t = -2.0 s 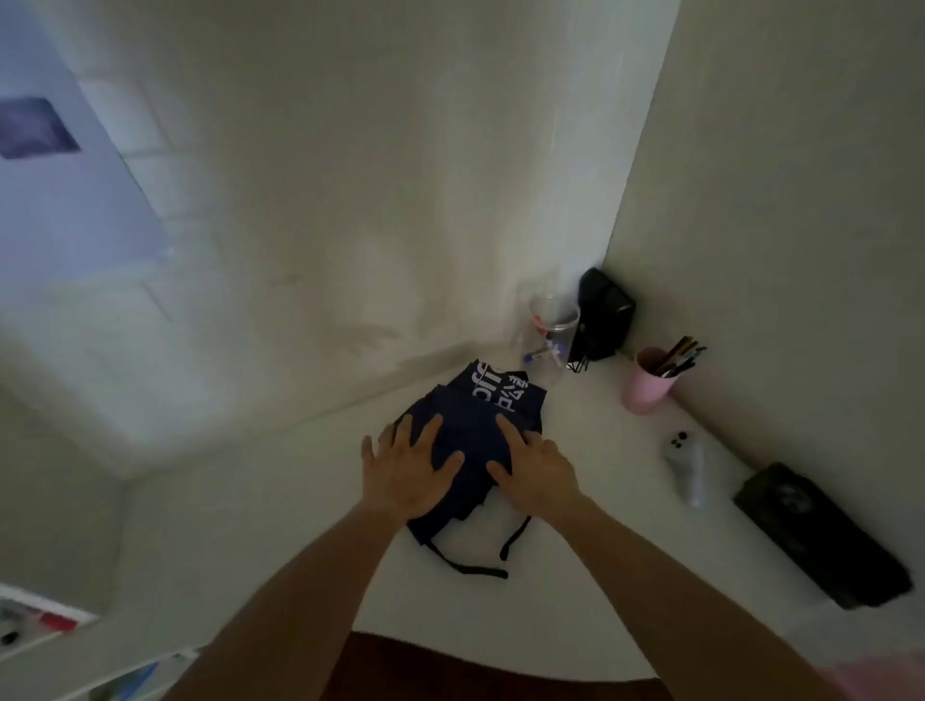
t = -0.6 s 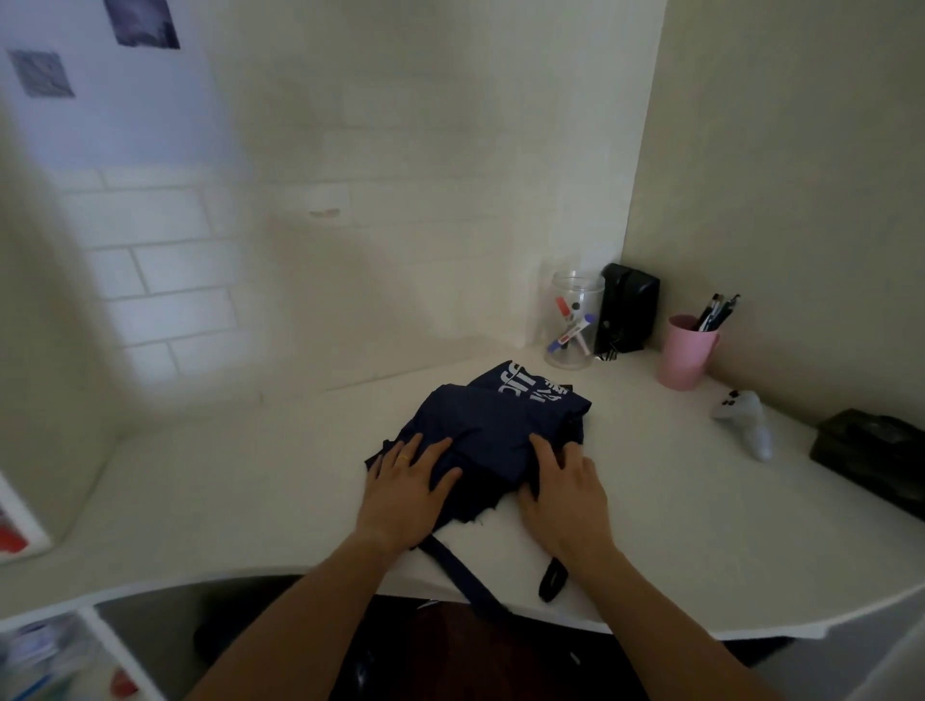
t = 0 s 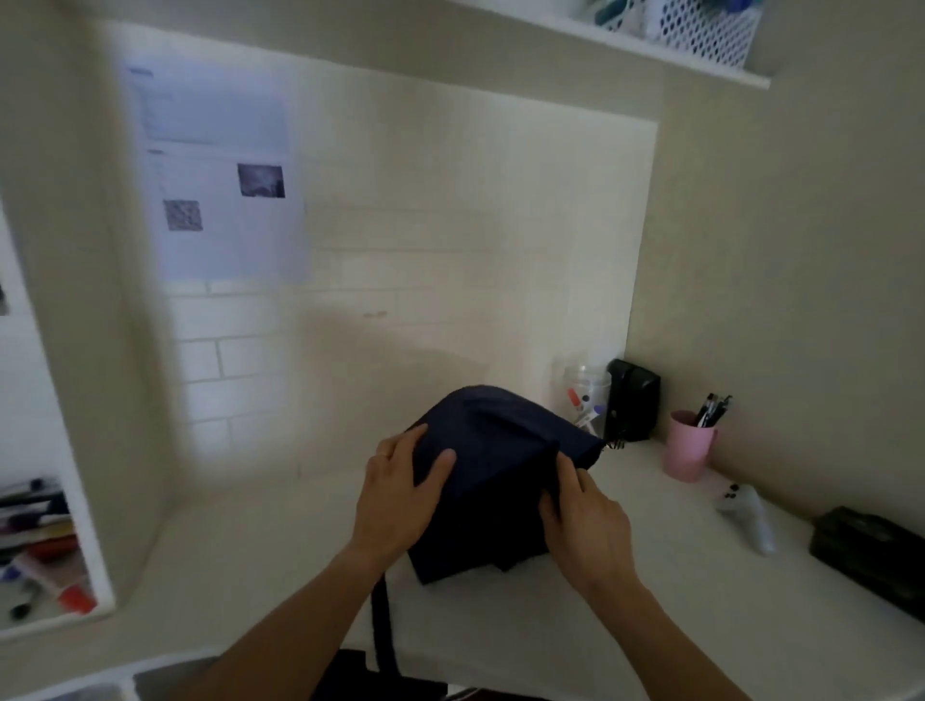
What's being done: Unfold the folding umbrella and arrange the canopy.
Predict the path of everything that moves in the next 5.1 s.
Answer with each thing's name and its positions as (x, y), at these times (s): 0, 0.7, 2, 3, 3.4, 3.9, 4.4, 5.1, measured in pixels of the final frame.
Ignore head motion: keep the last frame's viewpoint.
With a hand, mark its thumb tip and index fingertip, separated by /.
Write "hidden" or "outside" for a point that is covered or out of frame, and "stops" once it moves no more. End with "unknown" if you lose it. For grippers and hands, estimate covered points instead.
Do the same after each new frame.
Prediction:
navy blue folding umbrella: (491, 474) (549, 333) (571, 425) (528, 510) (518, 510) (523, 487) (400, 371) (385, 500)
left hand: (445, 453)/(424, 427) (431, 384)/(420, 354) (398, 319)/(410, 328) (512, 426)/(498, 437) (538, 618)/(507, 612) (428, 439)/(425, 474) (333, 360)/(331, 381) (377, 509)/(362, 466)
right hand: (547, 495)/(555, 456) (586, 407)/(582, 399) (575, 489)/(610, 459) (553, 401)/(544, 404) (590, 427)/(584, 421) (568, 285)/(570, 297) (485, 243)/(486, 243) (453, 545)/(465, 536)

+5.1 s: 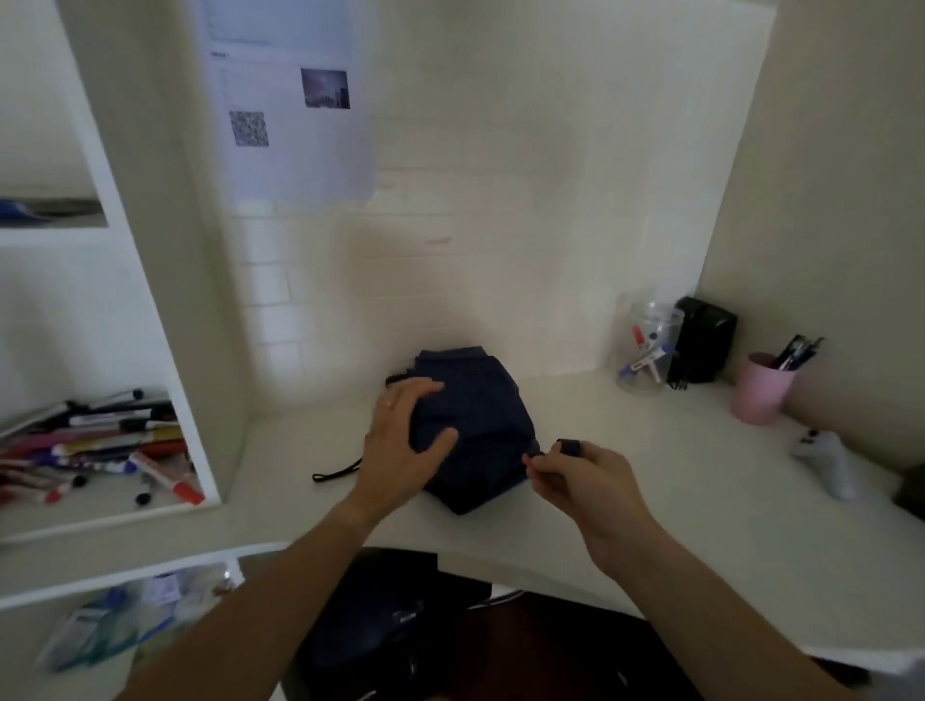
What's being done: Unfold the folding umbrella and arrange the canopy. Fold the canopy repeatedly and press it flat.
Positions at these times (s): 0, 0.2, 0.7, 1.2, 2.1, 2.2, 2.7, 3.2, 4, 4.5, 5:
navy blue folding umbrella: (465, 422) (470, 425) (490, 453) (483, 451) (471, 430) (472, 432) (477, 450) (468, 436) stops
left hand: (454, 431)/(439, 389) (507, 517)/(508, 474) (500, 562)/(522, 551) (464, 506)/(455, 485) (490, 550)/(484, 538) (473, 535)/(481, 529) (486, 516)/(484, 509) (467, 511)/(465, 471) (435, 487)/(425, 458) (468, 515)/(467, 473) (438, 393)/(417, 392)
right hand: (533, 467)/(546, 460) (533, 516)/(548, 507) outside/(586, 673) (620, 539)/(583, 526) (522, 520)/(514, 516) (529, 514)/(521, 512) (551, 505)/(529, 505) (500, 500)/(484, 467) (518, 516)/(498, 478) (499, 519)/(483, 473) (497, 406)/(513, 383)

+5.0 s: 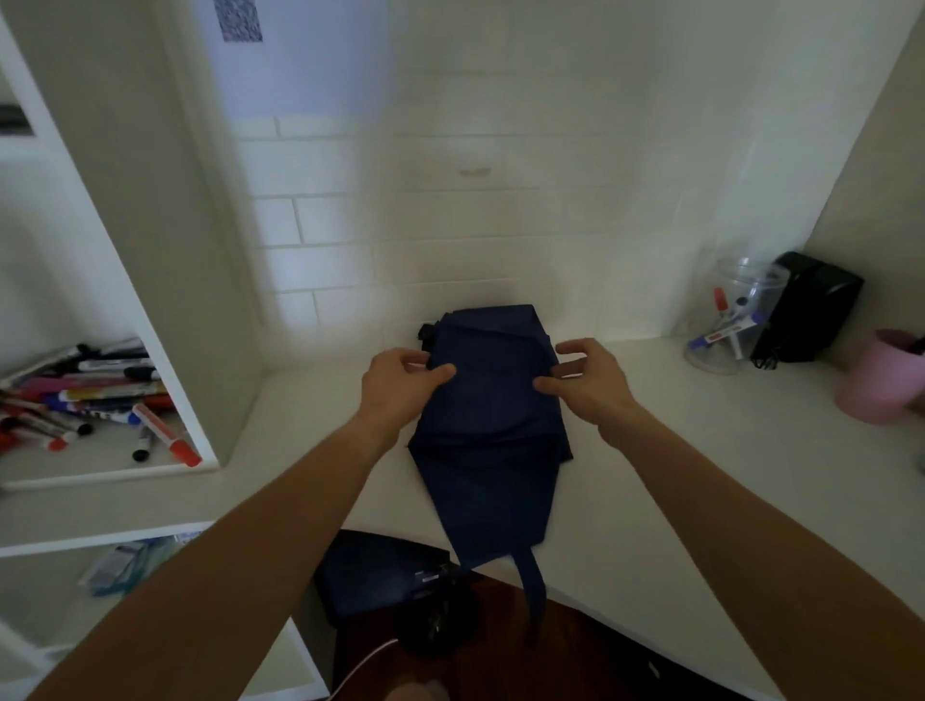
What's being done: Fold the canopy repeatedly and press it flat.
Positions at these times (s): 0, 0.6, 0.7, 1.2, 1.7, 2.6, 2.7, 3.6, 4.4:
left hand: (459, 363)/(436, 358) (463, 365)/(466, 370) (459, 372)/(467, 391) (461, 477)/(452, 520) (463, 465)/(425, 492) (467, 542)/(453, 452) (462, 545)/(448, 454) (463, 330)/(459, 333) (462, 392)/(465, 370)
right hand: (532, 383)/(554, 354) (558, 396)/(556, 356) (557, 406)/(553, 368) (564, 497)/(555, 488) (567, 526)/(554, 523) (540, 523)/(530, 454) (543, 523)/(532, 454) (541, 356)/(550, 326) (563, 390)/(560, 365)

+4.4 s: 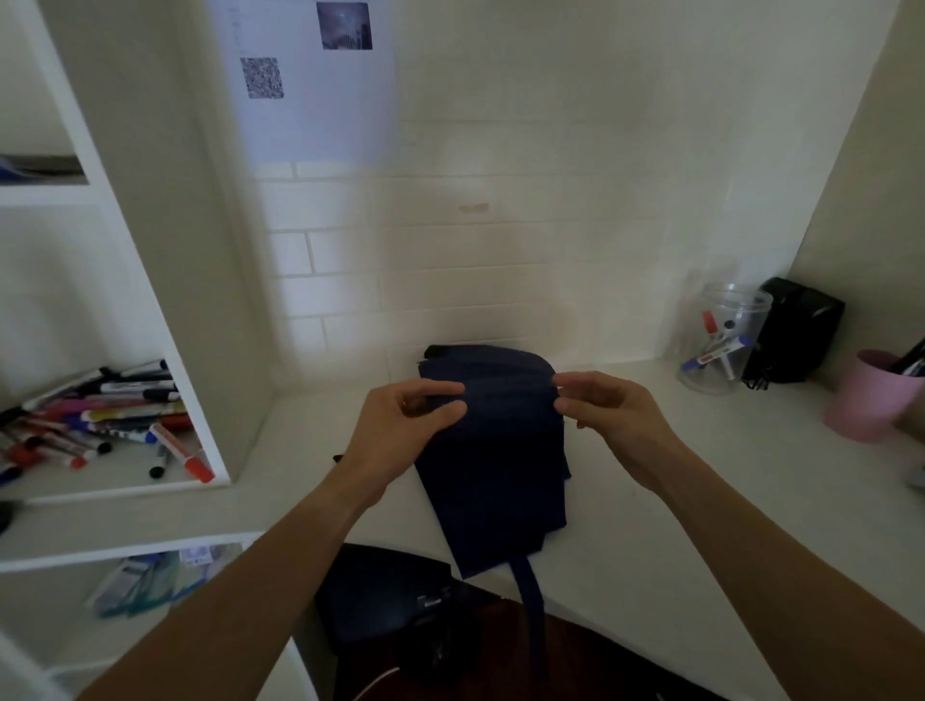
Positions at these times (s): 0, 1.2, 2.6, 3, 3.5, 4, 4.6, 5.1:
navy blue folding umbrella: (491, 441) (489, 445) (493, 445) (495, 435) (495, 446) (499, 458) stops
left hand: (462, 408)/(465, 388) (465, 546)/(463, 539) (492, 551)/(499, 486) (495, 548)/(499, 480) (487, 400)/(455, 335) (479, 382)/(476, 357) (463, 491)/(463, 460) (471, 534)/(479, 530)
right hand: (556, 406)/(554, 383) (569, 510)/(565, 508) (537, 365)/(551, 359) (532, 360)/(537, 324) (545, 396)/(541, 367) (563, 414)/(554, 379) (568, 468)/(563, 458) (575, 514)/(572, 513)

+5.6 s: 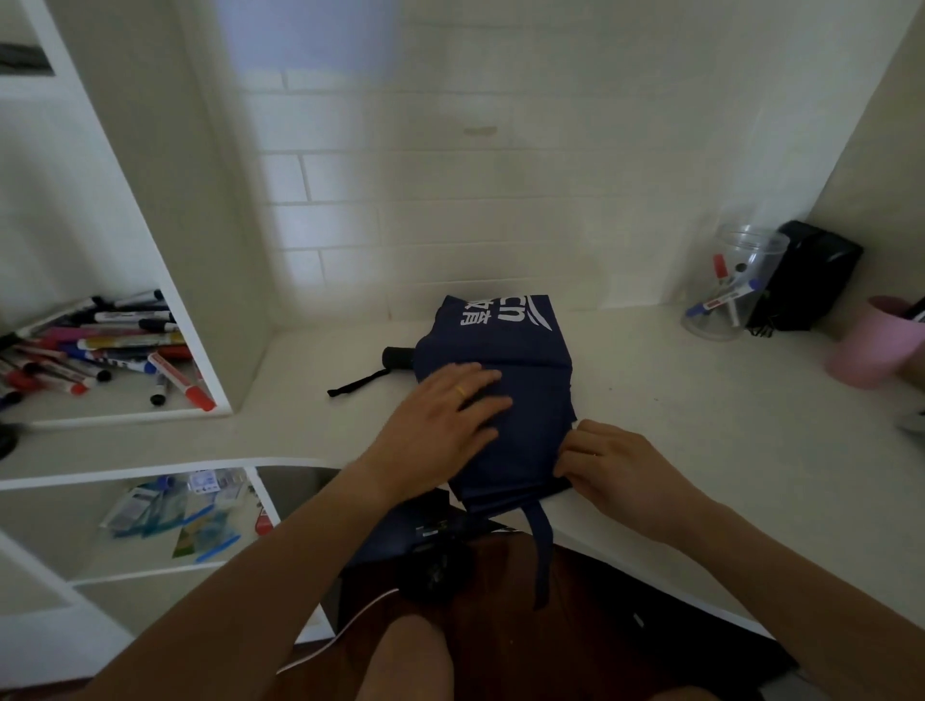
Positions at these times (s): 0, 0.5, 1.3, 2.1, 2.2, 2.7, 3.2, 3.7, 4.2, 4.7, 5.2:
navy blue folding umbrella: (496, 393) (492, 392) (493, 370) (493, 373) (495, 372) (496, 381) (497, 386) (495, 393) stops
left hand: (494, 426)/(499, 396) (498, 479)/(509, 425) (472, 451)/(494, 401) (443, 412)/(429, 392) (427, 362)/(405, 360) (457, 418)/(448, 349) (462, 407)/(452, 352) (455, 415)/(447, 362) (465, 417)/(448, 363) (457, 425)/(448, 366) (445, 454)/(443, 391)
right hand: (569, 473)/(561, 476) (515, 461)/(503, 409) (521, 308)/(544, 287) (549, 412)/(542, 384) (548, 421)/(539, 392) (551, 386)/(556, 363) (534, 424)/(539, 387) (541, 433)/(561, 403) (540, 454)/(535, 437) (533, 469)/(531, 469) (543, 484)/(538, 486)

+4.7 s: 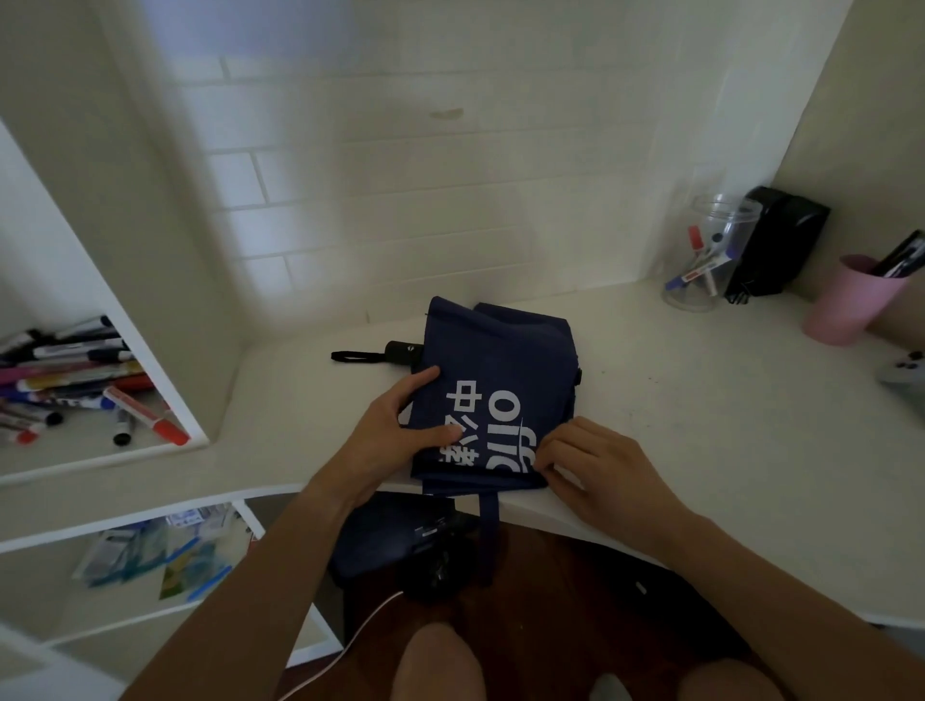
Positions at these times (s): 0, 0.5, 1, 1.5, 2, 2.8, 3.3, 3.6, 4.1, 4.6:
left hand: (459, 430)/(441, 369) (449, 461)/(438, 395) (451, 463)/(434, 392) (486, 456)/(506, 417) (477, 460)/(499, 419) (442, 415)/(451, 411) (442, 432)/(449, 407) (441, 437)/(449, 400) (484, 427)/(497, 385) (467, 464)/(465, 399)
right hand: (542, 466)/(540, 467) (555, 481)/(550, 484) (499, 459)/(500, 405) (506, 477)/(498, 414) (537, 334)/(550, 309) (559, 460)/(549, 456) (571, 452)/(553, 458) (514, 390)/(501, 374) (491, 459)/(499, 385) (550, 329)/(558, 327)

